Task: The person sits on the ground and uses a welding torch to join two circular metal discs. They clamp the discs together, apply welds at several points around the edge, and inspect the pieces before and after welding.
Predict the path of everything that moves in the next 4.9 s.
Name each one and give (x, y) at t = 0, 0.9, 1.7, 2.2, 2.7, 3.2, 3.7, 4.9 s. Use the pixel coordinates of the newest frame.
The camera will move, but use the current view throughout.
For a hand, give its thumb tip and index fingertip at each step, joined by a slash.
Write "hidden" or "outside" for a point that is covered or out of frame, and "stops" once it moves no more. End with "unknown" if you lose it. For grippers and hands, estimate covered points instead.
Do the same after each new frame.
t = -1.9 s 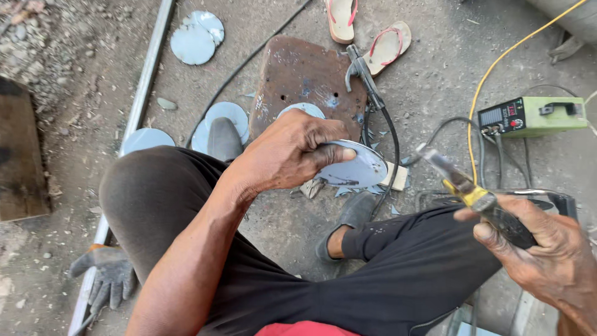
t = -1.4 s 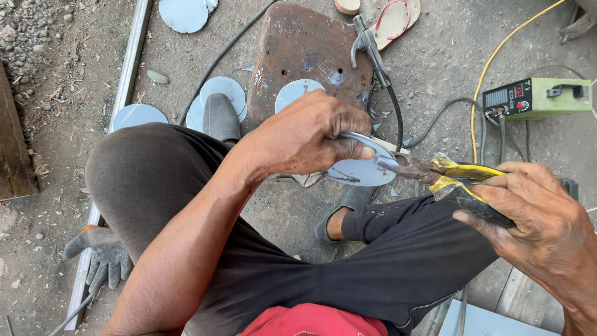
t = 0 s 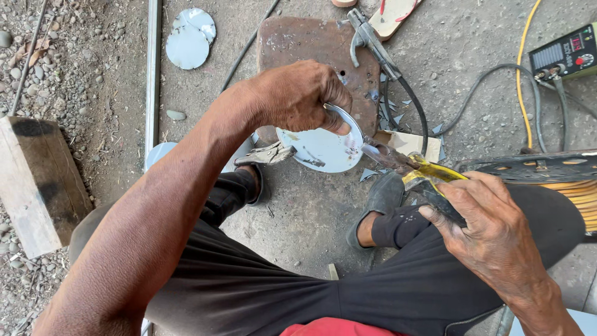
yellow-handled pliers: (422, 171) (319, 123) (291, 112) (284, 121) (269, 126) (274, 131) (271, 139) (271, 140)
clamped pale blue metal discs: (322, 140) (276, 94) (264, 75) (260, 79) (256, 80) (266, 86) (269, 93) (268, 93)
silver locking pliers: (265, 155) (238, 97) (213, 63) (205, 56) (204, 44) (213, 40) (220, 46) (223, 48)
welding electrode holder with rod: (368, 40) (368, 40) (368, 40) (368, 40) (368, 40) (385, 65) (379, 52) (349, 96)
left hand: (346, 134)/(351, 123) (304, 65)/(306, 34) (293, 100)/(308, 126) (298, 120)/(301, 132) (278, 137)/(275, 142) (281, 138)/(277, 143) (281, 144)/(279, 148) (280, 147)/(276, 157)
right hand: (427, 214)/(442, 187) (316, 142)/(329, 123) (301, 125)/(315, 123) (294, 129)/(307, 133) (350, 101)/(362, 99) (405, 105)/(413, 119) (381, 73)/(394, 69) (354, 137)/(365, 118)

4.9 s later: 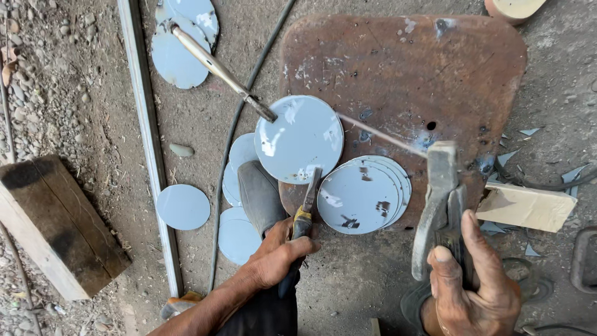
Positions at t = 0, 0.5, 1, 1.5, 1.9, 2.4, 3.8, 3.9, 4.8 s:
clamped pale blue metal discs: (298, 139) (298, 139) (298, 139) (293, 140) (287, 141) (288, 141) (295, 139) stops
welding electrode holder with rod: (445, 213) (452, 223) (448, 220) (449, 215) outside outside outside outside outside
left hand: (316, 244)/(310, 241) (317, 244)/(316, 238) (318, 245)/(319, 235) (314, 242)/(314, 230) (306, 239)/(307, 225) (305, 236)/(307, 226) (313, 245)/(318, 235) (314, 244)/(313, 241) (313, 244)/(316, 235)
right hand: (439, 261)/(465, 225) (445, 264)/(472, 234) (445, 259)/(467, 229) (445, 259)/(474, 227) outside (590, 259)/outside (594, 286)/outside (567, 294)/outside outside

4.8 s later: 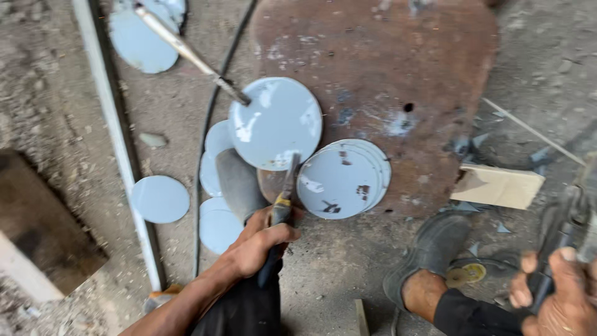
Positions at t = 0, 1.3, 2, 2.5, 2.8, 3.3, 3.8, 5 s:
welding electrode holder with rod: (571, 224) (547, 253) (549, 275) (551, 256) (564, 265) (554, 252) (570, 259) (553, 244)
right hand: (564, 251)/(559, 262) (529, 294)/(576, 271) (527, 272)/(553, 251) (530, 274)/(551, 253) (530, 274)/(549, 255) (528, 274)/(543, 254) (532, 279)/(542, 258) (533, 269)/(556, 246)

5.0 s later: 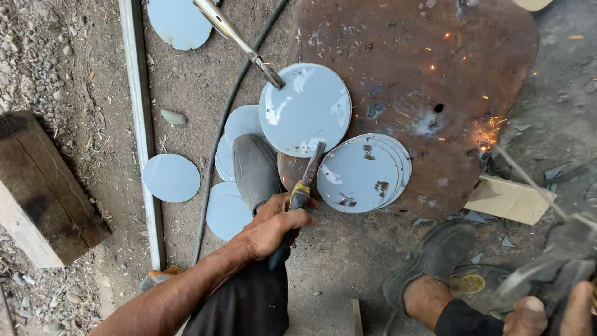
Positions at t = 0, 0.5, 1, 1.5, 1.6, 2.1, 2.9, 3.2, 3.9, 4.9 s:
welding electrode holder with rod: (562, 261) (550, 272) (428, 239) (424, 232) (423, 232) (422, 229) (423, 231) (421, 229) (434, 234) (457, 238)
right hand: (539, 284)/(565, 263) (507, 295)/(549, 279) (419, 275)/(447, 246) (417, 266)/(444, 239) (416, 266)/(443, 239) (413, 265)/(439, 237) (418, 263)/(443, 235) (416, 261)/(440, 233) (423, 269)/(457, 240) (446, 275)/(481, 244)

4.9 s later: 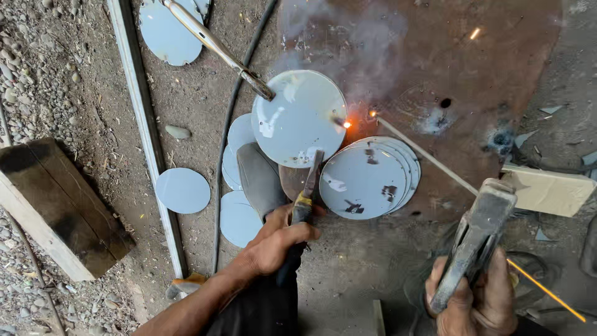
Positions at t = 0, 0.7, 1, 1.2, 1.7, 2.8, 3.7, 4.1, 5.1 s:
yellow-handled pliers: (303, 203) (302, 206) (301, 206) (302, 205) (302, 205) (272, 201) (271, 206) stops
clamped pale blue metal discs: (299, 119) (299, 120) (299, 120) (299, 120) (299, 121) (294, 123) (296, 134) stops
silver locking pliers: (219, 49) (218, 50) (218, 49) (218, 49) (218, 47) (231, 23) (239, 44) stops
welding electrode holder with rod: (476, 243) (454, 236) (447, 236) (446, 236) (451, 233) (489, 199) (445, 204) (444, 204) (441, 201)
left hand: (314, 232)/(319, 220) (314, 233)/(319, 220) (315, 232)/(318, 223) (315, 232)/(319, 222) (315, 231)/(320, 220) (270, 235)/(277, 200) (277, 236)/(288, 194) (277, 236)/(286, 196) (279, 233)/(284, 213)
right hand: (465, 284)/(503, 249) (444, 274)/(466, 235) (439, 276)/(470, 240) (440, 275)/(472, 239) (448, 273)/(475, 240) (479, 242)/(507, 198) (442, 241)/(467, 206) (440, 243)/(464, 206) (436, 239)/(460, 199)

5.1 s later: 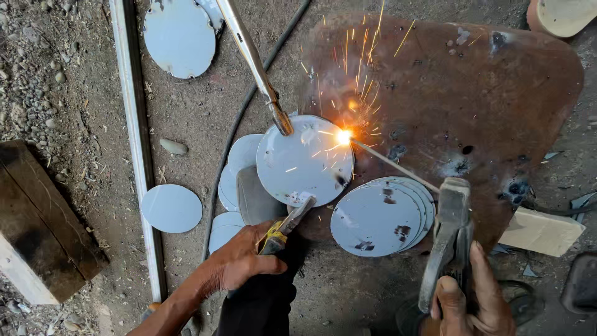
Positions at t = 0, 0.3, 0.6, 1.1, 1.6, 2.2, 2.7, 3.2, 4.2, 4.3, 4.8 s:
yellow-handled pliers: (276, 236) (276, 239) (275, 236) (275, 237) (276, 238) (275, 237) (276, 237) (275, 237) (276, 236) (276, 237) (284, 250)
silver locking pliers: (254, 62) (253, 63) (254, 63) (254, 64) (254, 64) (255, 65) (255, 64) (255, 65) (263, 76) (265, 80) (260, 85)
welding electrode holder with rod: (451, 243) (452, 243) (467, 245) (450, 242) (447, 241) (453, 244) (445, 241) (493, 252) (469, 243) (468, 243) (489, 249)
left hand: (283, 267)/(286, 242) (283, 268)/(289, 227) (281, 270)/(294, 225) (283, 269)/(291, 225) (281, 268)/(289, 228) (284, 270)/(297, 223) (281, 267)/(276, 249) (282, 269)/(294, 227) (285, 265)/(288, 229) (287, 262)/(285, 225) (284, 277)/(276, 256)
right hand: (447, 283)/(471, 242) (450, 282)/(480, 247) (461, 284)/(487, 249) (448, 281)/(470, 248) (448, 279)/(471, 250) (448, 283)/(474, 248) (440, 277)/(452, 241) (488, 280)/(493, 240) (462, 283)/(491, 255) (458, 283)/(487, 254) (474, 298)/(510, 263)

